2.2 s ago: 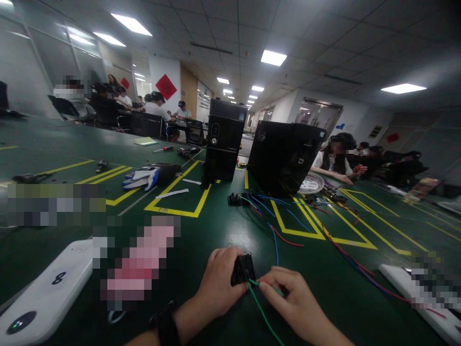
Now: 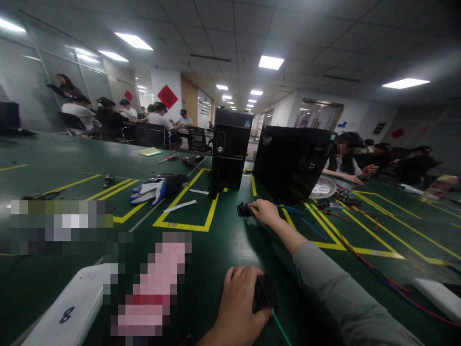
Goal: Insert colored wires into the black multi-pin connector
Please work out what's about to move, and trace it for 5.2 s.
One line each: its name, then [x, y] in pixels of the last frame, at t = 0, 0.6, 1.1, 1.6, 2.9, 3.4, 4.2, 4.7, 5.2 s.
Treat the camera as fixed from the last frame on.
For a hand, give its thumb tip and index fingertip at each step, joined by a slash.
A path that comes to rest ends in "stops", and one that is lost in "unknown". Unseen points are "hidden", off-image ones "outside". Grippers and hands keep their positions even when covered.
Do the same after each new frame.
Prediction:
green wire: [278, 208] hidden hidden hidden [270, 218] stops
green wire: [282, 330] [281, 329] [280, 326] [285, 334] [276, 297] [269, 306] [272, 304] [278, 299] [275, 303]
right hand: [251, 210]/[251, 206] [249, 211]/[249, 207] [247, 209]/[247, 206] [242, 211]/[244, 205] [281, 304]/[276, 304] [275, 316]/[273, 327] [278, 314]/[271, 312] [287, 306]/[278, 305] [282, 310]/[279, 319]

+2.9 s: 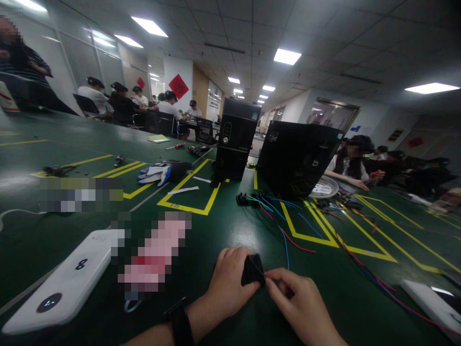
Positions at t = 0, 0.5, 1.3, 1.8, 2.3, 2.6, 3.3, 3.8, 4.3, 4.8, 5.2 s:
green wire: [264, 275] [256, 282] [260, 280] [266, 277] [262, 280] [257, 281] [264, 277] [258, 282] [267, 276] [259, 285] [268, 278]
right hand: [268, 281]/[263, 281] [261, 289]/[258, 300] [263, 288]/[258, 288] [273, 283]/[265, 282] [268, 285]/[264, 293] [259, 291]/[259, 302] [272, 280]/[264, 278] [261, 291]/[255, 288] [272, 280]/[267, 283] [263, 297]/[258, 292] [275, 285]/[268, 285]

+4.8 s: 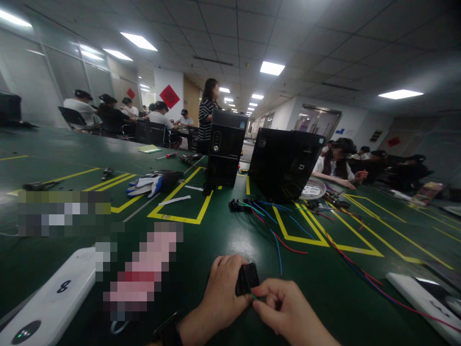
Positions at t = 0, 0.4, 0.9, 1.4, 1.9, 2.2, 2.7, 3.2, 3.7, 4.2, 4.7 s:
green wire: [251, 291] [260, 284] [252, 293] [261, 287] [255, 292] [262, 286] [254, 295] [263, 284] [253, 292] [262, 287] [261, 290]
right hand: [255, 303]/[251, 299] [267, 289]/[260, 290] [255, 300]/[252, 300] [267, 292]/[263, 297] [258, 297]/[255, 301] [269, 293]/[265, 298] [257, 300]/[255, 306] [270, 286]/[264, 287] [257, 298]/[255, 306] [268, 290]/[261, 293] [265, 292]/[262, 301]

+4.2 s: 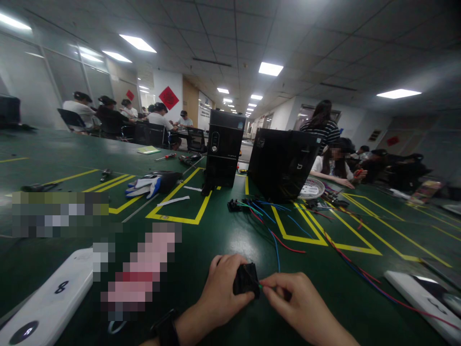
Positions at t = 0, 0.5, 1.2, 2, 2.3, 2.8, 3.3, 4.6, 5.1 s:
green wire: [260, 285] [258, 289] [262, 283] [256, 289] [258, 289] [255, 295] [254, 297] [254, 296] [261, 288]
right hand: [266, 289]/[259, 292] [262, 290]/[260, 300] [268, 285]/[263, 290] [258, 295]/[255, 293] [259, 289]/[259, 302] [259, 298]/[260, 308] [255, 296]/[264, 321] [256, 301]/[271, 324] [261, 289]/[267, 307]

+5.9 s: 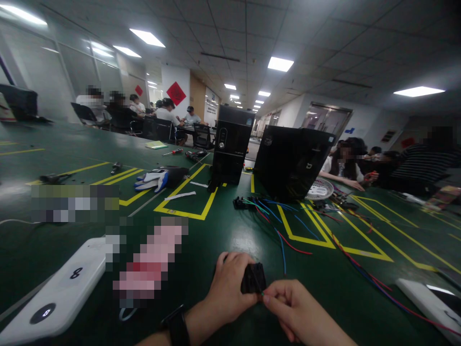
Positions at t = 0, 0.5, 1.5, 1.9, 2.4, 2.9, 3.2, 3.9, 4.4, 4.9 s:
green wire: [262, 293] [261, 291] [259, 291] [266, 289] [263, 291] [262, 286] [274, 268] [260, 193] [266, 199] [265, 200]
right hand: [259, 295]/[265, 311] [259, 289]/[263, 309] [260, 288]/[262, 311] [267, 291]/[266, 296] [261, 292]/[260, 298] [264, 291]/[258, 296] [278, 276]/[270, 272] [254, 194]/[255, 194] [243, 198]/[244, 194] [242, 200]/[243, 196]

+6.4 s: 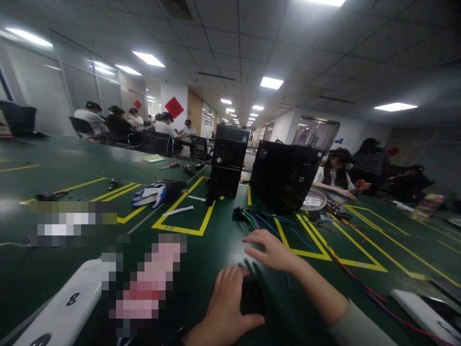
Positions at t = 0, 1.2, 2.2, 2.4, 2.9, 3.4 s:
black multi-pin connector: [253, 295] [227, 217] [236, 214] stops
black connector with blue and red wires: hidden hidden [270, 211] [269, 215] [286, 210] [259, 310]
left hand: [258, 324]/[250, 276] [249, 300]/[241, 257] [254, 299]/[241, 256] [254, 302]/[241, 256] [247, 295]/[244, 259] [257, 328]/[264, 284]
right hand: [248, 252]/[243, 242] [229, 221]/[229, 211] [264, 208]/[266, 203] [276, 214]/[278, 212] [296, 220]/[297, 218] [272, 335]/[275, 336]

